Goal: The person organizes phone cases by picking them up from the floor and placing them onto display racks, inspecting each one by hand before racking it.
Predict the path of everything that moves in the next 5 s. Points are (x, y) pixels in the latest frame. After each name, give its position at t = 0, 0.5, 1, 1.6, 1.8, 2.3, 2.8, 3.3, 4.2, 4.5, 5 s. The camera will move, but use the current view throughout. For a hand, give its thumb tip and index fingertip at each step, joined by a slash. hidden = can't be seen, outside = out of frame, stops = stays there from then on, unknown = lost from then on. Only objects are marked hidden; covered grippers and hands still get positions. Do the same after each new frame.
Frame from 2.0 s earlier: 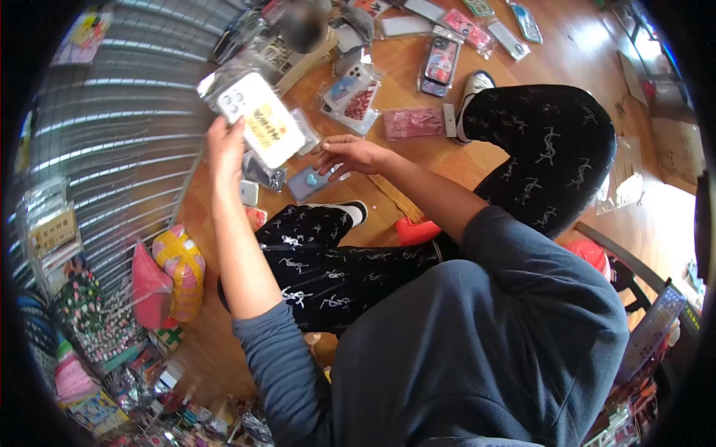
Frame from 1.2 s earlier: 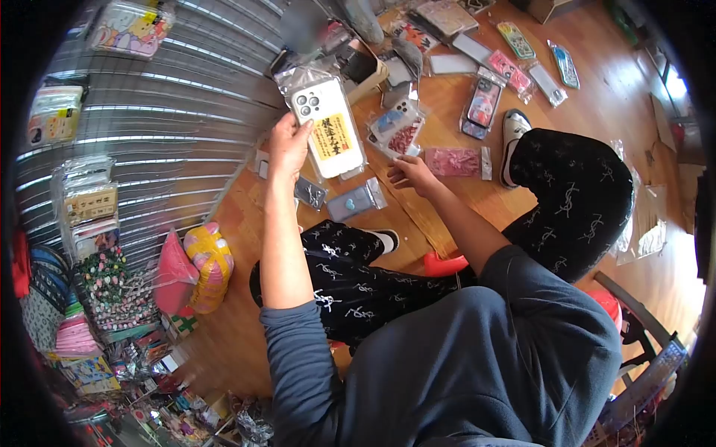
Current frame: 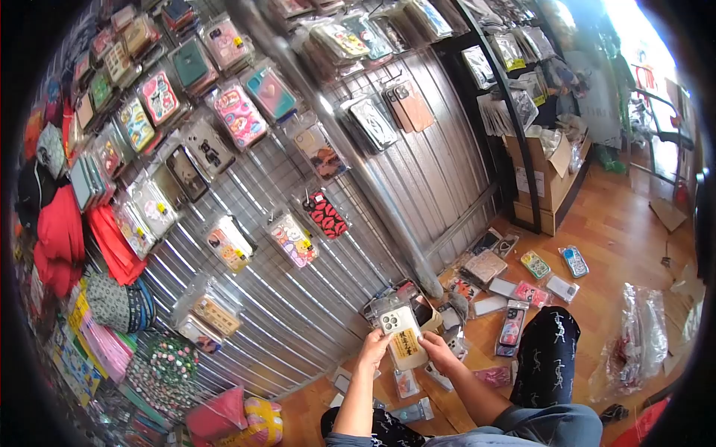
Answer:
white phone case with yellow calligraphy label in plastic sleeve: (403, 337) (401, 325) (430, 306) (440, 299) (442, 298) (441, 298) (438, 301) (423, 314) (408, 330) stops
left hand: (393, 334)/(394, 328) (381, 352)/(380, 347) (360, 380)/(369, 394) unknown
right hand: (419, 338)/(414, 339) (421, 342)/(418, 339) (445, 327)/(440, 323) (454, 321)/(450, 318) (455, 321)/(451, 319) (457, 321)/(452, 318) (455, 324)/(450, 318) (443, 333)/(439, 331) (427, 346)/(424, 342) stops

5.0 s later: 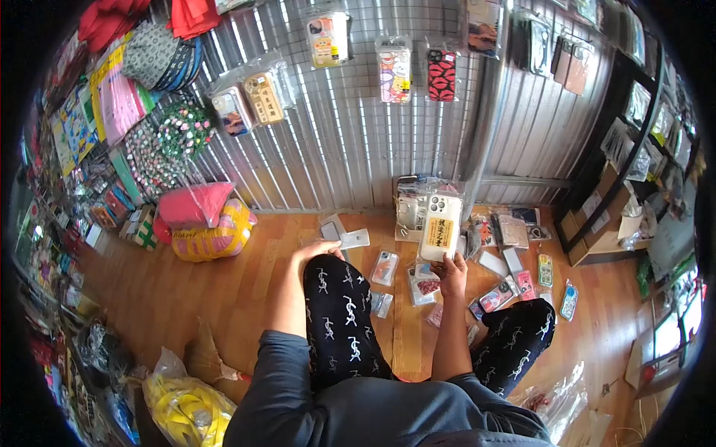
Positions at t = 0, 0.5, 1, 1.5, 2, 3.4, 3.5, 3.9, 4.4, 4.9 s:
white phone case with yellow calligraphy label in plastic sleeve: (441, 227) (434, 228) (428, 229) (422, 233) (415, 231) (404, 245) (386, 256) (361, 273) (350, 276) (346, 272)
left hand: (340, 243)/(342, 261) (341, 244)/(342, 259) (345, 242)/(346, 259) (349, 241)/(351, 257) (348, 242)/(349, 258) (336, 240)/(340, 260) (332, 240)/(333, 259) (340, 217)/(341, 221) (340, 238)/(334, 233) (335, 239)/(331, 242)
right hand: (447, 254)/(445, 249) (442, 255)/(440, 251) (437, 256)/(437, 251) (432, 258)/(432, 253) (425, 258)/(423, 253) (414, 269)/(412, 264) (399, 277)/(396, 273) (375, 292)/(372, 289) (366, 295)/(361, 292) (363, 294)/(358, 291)

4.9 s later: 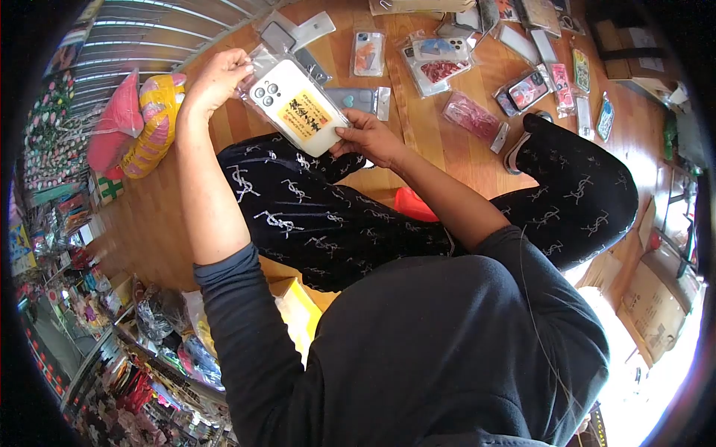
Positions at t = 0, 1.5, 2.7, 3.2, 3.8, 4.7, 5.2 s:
white phone case with yellow calligraphy label in plastic sleeve: (296, 106) (286, 62) (276, 53) (308, 87) (304, 87) hidden hidden
left hand: (254, 65)/(249, 73) (242, 7)/(246, 12) (241, 27)/(242, 28) (286, 82)/(284, 81) (281, 93)/(284, 83) (277, 97)/(278, 90) (281, 86)/(283, 86)
right hand: (337, 128)/(329, 125) outside outside unknown

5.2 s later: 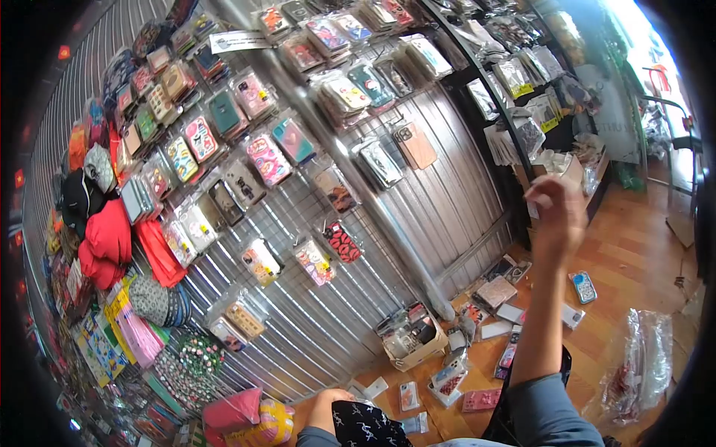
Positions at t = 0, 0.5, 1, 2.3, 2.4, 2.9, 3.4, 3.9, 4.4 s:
white phone case with yellow calligraphy label in plastic sleeve: hidden hidden hidden hidden hidden hidden (379, 378) (379, 329) (383, 298)
left hand: (353, 405)/(355, 407) (359, 395)/(358, 401) (361, 396)/(359, 402) (355, 392)/(355, 397) (356, 391)/(356, 398) (360, 393)/(358, 399) (369, 370)/(367, 368) (351, 299)/(353, 302) (350, 271)/(353, 274)
right hand: (573, 189)/(549, 181) (476, 236)/(473, 241) (480, 241)/(476, 247) (483, 239)/(479, 246) (483, 239)/(479, 245) (484, 240)/(480, 246) (485, 237)/(485, 247) (468, 251)/(464, 258) (430, 282)/(427, 285)

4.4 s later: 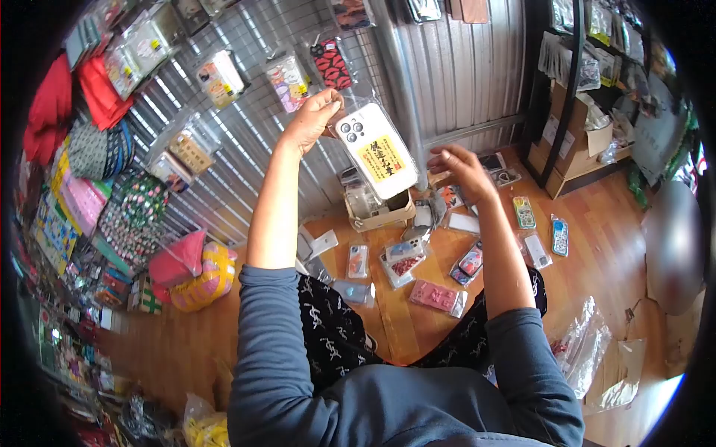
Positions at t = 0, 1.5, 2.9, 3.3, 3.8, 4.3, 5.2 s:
white phone case with yellow calligraphy label in plastic sleeve: (376, 150) outside hidden hidden hidden hidden hidden
left hand: (341, 101)/(343, 106) (324, 102)/(350, 96) unknown

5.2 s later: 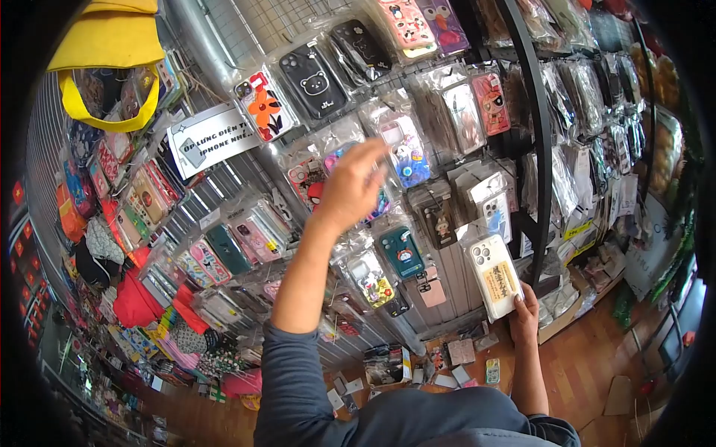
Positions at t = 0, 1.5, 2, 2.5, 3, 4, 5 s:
white phone case with yellow calligraphy label in plastic sleeve: (496, 276) (501, 250) (496, 252) (495, 255) (496, 260) (514, 265) (516, 269)
left hand: (385, 170)/(390, 149) (322, 105)/(318, 86) (326, 116)/(321, 91) (326, 118)/(323, 104) (331, 111)/(323, 95) (346, 93)/(351, 70) unknown
right hand: (518, 294)/(516, 280) (511, 278)/(515, 265) (506, 280)/(512, 265) (509, 283)/(512, 269) (510, 287)/(513, 274) (525, 290)/(528, 278) (527, 294)/(528, 283)

